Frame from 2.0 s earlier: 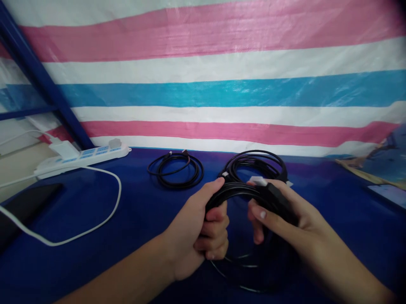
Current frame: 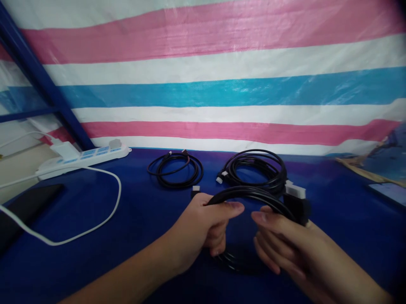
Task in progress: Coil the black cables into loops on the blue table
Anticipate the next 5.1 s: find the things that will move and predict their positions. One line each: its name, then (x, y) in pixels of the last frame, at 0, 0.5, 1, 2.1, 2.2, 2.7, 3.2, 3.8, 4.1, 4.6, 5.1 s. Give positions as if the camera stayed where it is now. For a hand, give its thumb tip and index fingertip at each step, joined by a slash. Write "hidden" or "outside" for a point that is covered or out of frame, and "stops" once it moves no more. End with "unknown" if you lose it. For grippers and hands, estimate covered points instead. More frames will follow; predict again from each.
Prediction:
black HDMI cable: (251, 228) (268, 196) (275, 184) (250, 231) (245, 229) (273, 154) (262, 173) stops
left hand: (244, 203)/(210, 226) (269, 262)/(247, 291) (268, 270)/(276, 216) (241, 199)/(246, 215) (235, 198)/(236, 208) (258, 143)/(251, 145) (256, 155)/(249, 137) (249, 152)/(246, 147) (250, 154)/(248, 148) (248, 155)/(246, 154) (245, 155)/(248, 149)
right hand: (251, 212)/(294, 253) (281, 174)/(308, 205) (294, 165)/(320, 204) (244, 200)/(257, 226) (242, 202)/(262, 231) (291, 153)/(292, 147) (276, 163)/(272, 155) (278, 163)/(276, 155) (286, 159)/(283, 147) (276, 165)/(274, 158) (288, 161)/(285, 146)

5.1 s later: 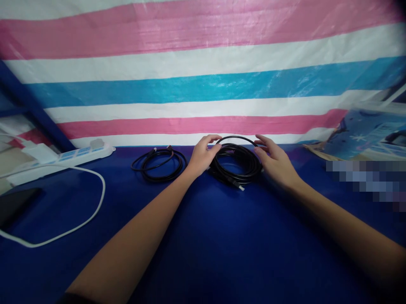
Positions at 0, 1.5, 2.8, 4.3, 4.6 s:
black HDMI cable: (236, 160) (227, 157) stops
black HDMI cable: (160, 164) (187, 184) (223, 202) (198, 183) (213, 208)
left hand: (219, 145)/(222, 139) (213, 197)/(214, 186) (188, 169)/(201, 177) (155, 155)/(152, 165) (180, 154)/(179, 178)
right hand: (255, 147)/(254, 135) (210, 171)/(210, 166) (192, 226)/(169, 204) (208, 179)/(199, 170) (205, 179)/(202, 182)

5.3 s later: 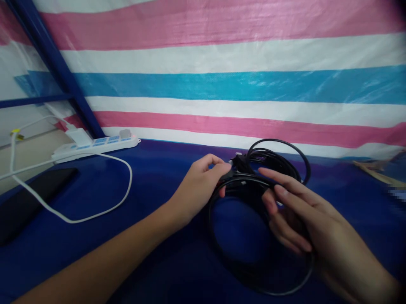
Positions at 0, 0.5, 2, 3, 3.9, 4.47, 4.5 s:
black HDMI cable: (259, 231) (260, 229) (254, 227) (255, 237) (254, 244) (264, 226) (266, 230)
left hand: (232, 162)/(227, 172) (244, 182)/(241, 189) (247, 183)/(242, 188) (255, 196)/(252, 198) (252, 203)/(245, 198) (242, 185)/(235, 200) (246, 191)/(241, 205)
right hand: (271, 183)/(257, 171) (259, 199)/(245, 182) (267, 199)/(253, 194) (271, 196)/(264, 232) (251, 197)/(266, 223) (271, 186)/(256, 175) (270, 188)/(255, 177)

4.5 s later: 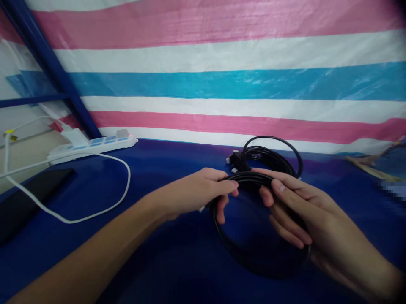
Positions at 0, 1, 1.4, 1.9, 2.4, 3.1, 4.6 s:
black HDMI cable: (260, 223) (253, 229) (263, 195) (257, 219) (249, 204) (250, 209) (269, 249)
left hand: (241, 186)/(237, 199) (244, 192)/(241, 189) (223, 166)/(219, 164) (256, 195)/(249, 189) (231, 163)/(232, 167) (224, 160)/(221, 167) (246, 171)/(278, 206)
right hand: (264, 182)/(250, 173) (266, 193)/(257, 211) (238, 213)/(230, 222) (261, 196)/(275, 209) (257, 182)/(261, 197) (283, 174)/(253, 176) (249, 217)/(254, 243)

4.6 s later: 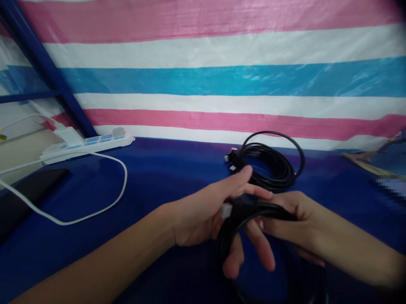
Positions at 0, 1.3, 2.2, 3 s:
black HDMI cable: (270, 249) (256, 186) (251, 206) (282, 175)
left hand: (245, 168)/(278, 204) (214, 165)/(217, 166) (230, 165)/(236, 172) (255, 166)/(250, 161)
right hand: (248, 216)/(254, 242) (239, 276)/(219, 211) (257, 175)/(284, 209) (287, 147)/(307, 169)

